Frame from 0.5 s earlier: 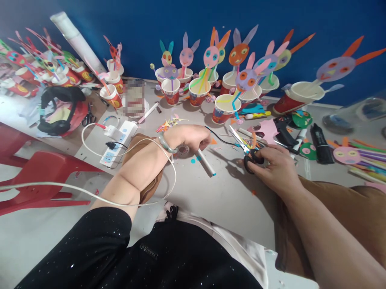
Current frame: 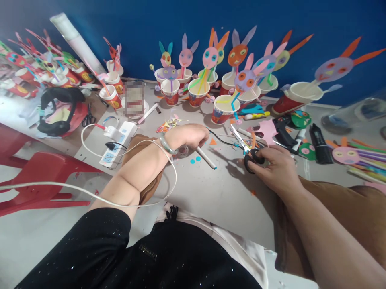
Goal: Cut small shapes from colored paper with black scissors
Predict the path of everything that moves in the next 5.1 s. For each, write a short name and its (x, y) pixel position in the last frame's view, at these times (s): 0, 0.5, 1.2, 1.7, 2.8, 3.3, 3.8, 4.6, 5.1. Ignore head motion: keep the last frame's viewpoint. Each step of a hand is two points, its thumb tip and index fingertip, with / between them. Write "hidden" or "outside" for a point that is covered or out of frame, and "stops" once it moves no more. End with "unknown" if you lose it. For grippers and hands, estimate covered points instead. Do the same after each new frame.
black scissors: (248, 153) (247, 152) (271, 148) (255, 154) (274, 151) (280, 149) (276, 150) (259, 157) (258, 157)
white marker with blue end: (206, 158) (196, 173) stops
small blue paper circle: (198, 159) (198, 159) (222, 157) (246, 156) (257, 154) (255, 149) (257, 154) (257, 138) (258, 137)
small blue paper circle: (192, 161) (192, 161) (219, 159) (246, 157) (257, 154) (255, 149) (257, 154) (257, 137) (258, 137)
left hand: (192, 145)/(198, 146) (190, 151)/(195, 155) (197, 153)/(199, 159) (244, 160)/(241, 155) (257, 158)/(252, 154) (259, 153)/(254, 148) (256, 157)/(254, 152) (265, 138)/(251, 140) (267, 136)/(252, 141)
right hand: (244, 157)/(258, 163) (244, 158)/(258, 162) (252, 155)/(258, 161) (243, 161)/(254, 164) (250, 157)/(261, 162) (251, 156)/(258, 158) (250, 158)/(263, 161) (246, 170)/(249, 168) (248, 169)/(247, 170)

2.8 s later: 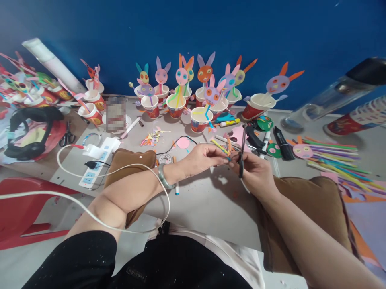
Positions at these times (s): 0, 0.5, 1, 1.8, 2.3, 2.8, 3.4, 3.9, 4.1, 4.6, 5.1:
black scissors: (242, 155) (246, 153) (243, 154) (231, 161) stops
small blue paper circle: (229, 159) (226, 155) (229, 159) (224, 146) stops
small blue paper circle: (229, 159) (226, 155) (229, 159) (224, 145) (225, 145) (224, 145) (224, 145) hidden hidden hidden hidden
left hand: (230, 162)/(226, 159) (229, 159)/(225, 154) (228, 162)/(227, 157) (230, 146)/(221, 148) (230, 144)/(222, 149) (229, 144)/(222, 149) stops
right hand: (224, 163)/(234, 165) (225, 162)/(231, 162) (223, 163)/(235, 165) (221, 176)/(226, 173) (222, 174)/(224, 175) (218, 173)/(225, 176) stops

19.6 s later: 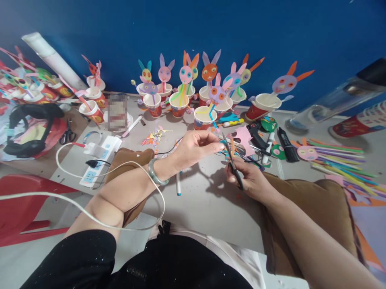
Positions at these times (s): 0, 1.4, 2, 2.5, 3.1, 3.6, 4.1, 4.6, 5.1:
white marker with blue end: (179, 183) (179, 183) (179, 183) (179, 183) (179, 183) (167, 180) stops
small blue paper circle: (224, 143) (222, 142) (219, 140) (183, 171) (182, 170) stops
small blue paper circle: hidden hidden (219, 141) (196, 158) (179, 171) stops
left hand: (230, 146)/(220, 148) (228, 145)/(216, 146) (218, 140)/(214, 143) (180, 166)/(182, 170) (172, 165)/(177, 169) (172, 165)/(175, 170) (180, 167)/(178, 165) (180, 163)/(180, 162) (177, 157)/(180, 160)
right hand: (223, 176)/(232, 180) (223, 174)/(233, 180) (226, 168)/(231, 173) (221, 168)/(237, 170) stops

